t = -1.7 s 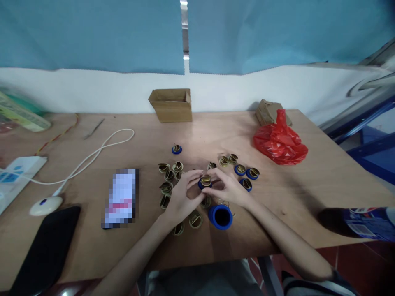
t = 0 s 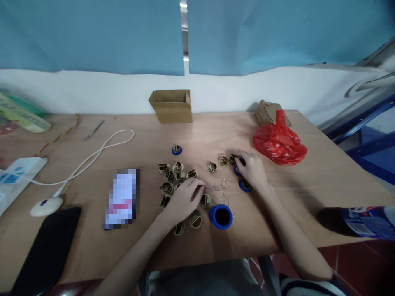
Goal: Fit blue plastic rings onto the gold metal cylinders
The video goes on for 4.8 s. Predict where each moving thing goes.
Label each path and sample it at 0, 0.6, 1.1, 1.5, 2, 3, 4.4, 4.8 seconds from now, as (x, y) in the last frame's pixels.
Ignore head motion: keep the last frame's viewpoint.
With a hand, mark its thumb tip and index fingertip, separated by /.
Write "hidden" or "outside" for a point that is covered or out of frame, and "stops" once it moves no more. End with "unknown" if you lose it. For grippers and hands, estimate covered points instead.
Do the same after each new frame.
gold metal cylinder: (233, 159) (213, 172) (204, 182) (199, 177) (201, 176) (204, 178) (205, 184) (206, 186)
blue plastic ring: hidden hidden hidden hidden (225, 172) (204, 179) (205, 184) (206, 186)
left hand: (201, 188)/(206, 189) (204, 188)/(204, 173) (204, 190)/(205, 178) (199, 185)/(200, 175) (201, 186)/(196, 169) (201, 185)/(198, 165) (200, 180)/(204, 175) (202, 182)/(205, 177)
right hand: (237, 158)/(235, 159) (219, 169)/(219, 171) (211, 178)/(208, 179) (242, 239)/(213, 208) (233, 174)/(223, 165) (202, 188)/(200, 170) (210, 182)/(210, 184) (210, 182)/(208, 184)

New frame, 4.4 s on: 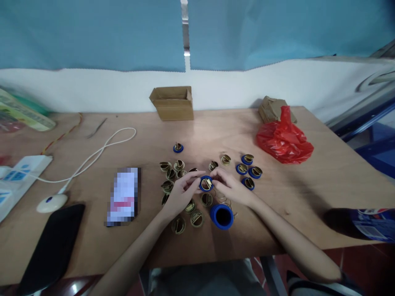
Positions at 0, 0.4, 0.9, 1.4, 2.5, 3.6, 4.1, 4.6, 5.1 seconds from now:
gold metal cylinder: (206, 183) (207, 185) (206, 182) (206, 181) (206, 185) (199, 177) stops
right hand: (212, 181)/(212, 183) (212, 181)/(210, 183) (210, 178)/(204, 177) (212, 183)/(204, 175) (210, 181)/(209, 183) (221, 179)/(223, 174) stops

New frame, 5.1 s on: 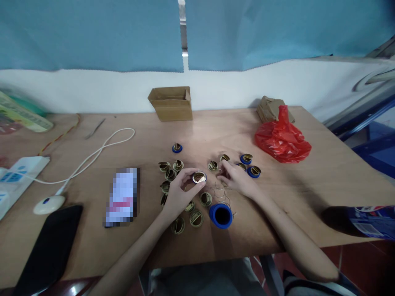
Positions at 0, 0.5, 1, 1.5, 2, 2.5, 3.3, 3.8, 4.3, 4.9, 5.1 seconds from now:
gold metal cylinder: (199, 178) (200, 179) (201, 179) (201, 182) (201, 182) (203, 183) (201, 183) (204, 185) (203, 183) stops
thin wire ring: hidden hidden (220, 182) (219, 184) (216, 182) (212, 183) (207, 184) hidden hidden hidden hidden
left hand: (203, 182)/(199, 172) (206, 186)/(199, 172) (205, 186)/(199, 172) (209, 190)/(196, 173) (205, 188)/(199, 174) (207, 191)/(199, 175) (208, 192)/(200, 177) (209, 195)/(204, 176) (207, 191)/(205, 176) (204, 189)/(206, 175) (203, 190)/(206, 177)
right hand: (220, 177)/(220, 174) (217, 173)/(213, 172) (214, 174)/(219, 176) (214, 176)/(218, 180) (214, 173)/(214, 180) (212, 176)/(213, 180) (204, 187)/(210, 185) (207, 192)/(212, 189) (208, 185)/(210, 188) (209, 186)/(205, 186) (209, 187)/(203, 184)

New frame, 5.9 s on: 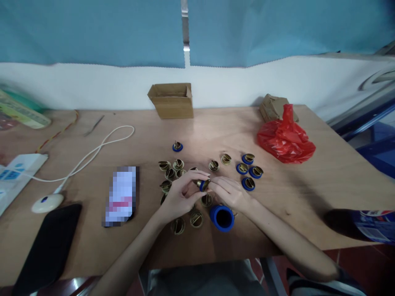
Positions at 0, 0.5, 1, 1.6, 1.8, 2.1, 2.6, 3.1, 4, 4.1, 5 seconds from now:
gold metal cylinder: (202, 184) (201, 181) (204, 182) (200, 184) (204, 182) (208, 183) (240, 153) (237, 156) stops
blue plastic ring: (202, 185) (201, 181) (204, 182) (204, 183) (205, 182) (208, 184) (239, 154) (237, 158) stops
gold metal cylinder: (226, 158) (226, 158) (226, 158) (226, 158) (226, 158) (226, 158) (226, 158) (226, 158) (204, 179) stops
left hand: (206, 192)/(207, 181) (205, 189)/(206, 176) (207, 192)/(207, 174) (206, 189)/(205, 176) (204, 188)/(203, 167) (206, 192)/(208, 171) (202, 183)/(207, 183) (202, 185)/(208, 185) (206, 187)/(204, 175) stops
right hand: (211, 190)/(204, 188) (209, 188)/(204, 186) (210, 181)/(212, 179) (211, 180)/(213, 178) (206, 189)/(206, 176) (211, 184)/(209, 186) (242, 148)/(243, 155) (231, 155)/(231, 154) (216, 170)/(216, 176) (216, 177)/(219, 177) (218, 187)/(221, 183)

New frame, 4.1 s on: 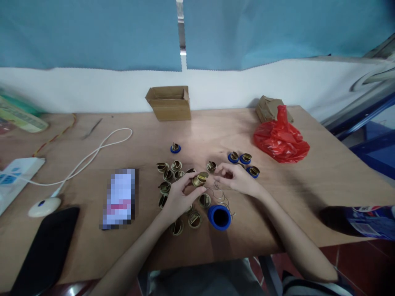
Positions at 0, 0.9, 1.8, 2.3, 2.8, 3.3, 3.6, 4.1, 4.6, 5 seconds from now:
gold metal cylinder: (201, 178) (202, 179) (203, 179) (204, 180) (201, 178) (197, 181) (200, 185) stops
thin wire ring: hidden hidden (219, 185) (218, 185) (218, 183) (215, 184) (211, 185) hidden hidden hidden
right hand: (214, 178)/(216, 178) (216, 188)/(219, 183) (216, 180)/(221, 185) (216, 180)/(222, 185) (218, 171)/(218, 176) (214, 176)/(215, 183) (209, 180)/(212, 187) (205, 185)/(211, 189) stops

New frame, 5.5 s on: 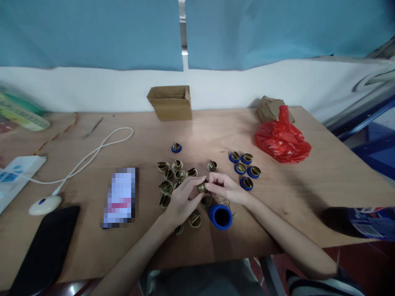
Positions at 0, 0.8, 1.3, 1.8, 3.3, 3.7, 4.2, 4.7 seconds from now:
gold metal cylinder: (202, 187) (206, 183) (204, 176) (203, 181) (206, 179) (204, 181) (199, 178) (199, 177)
left hand: (204, 189)/(206, 180) (212, 188)/(210, 177) (206, 184)/(207, 168) (196, 174)/(206, 170) (207, 185)/(205, 167) (210, 188)/(207, 176) (206, 184)/(204, 170) (204, 182)/(204, 171)
right hand: (204, 185)/(213, 189) (210, 176)/(218, 182) (208, 175)/(212, 180) (208, 179)/(212, 186) (208, 175)/(213, 173) (206, 178)/(210, 174) (213, 166)/(211, 170) (213, 169)/(207, 161)

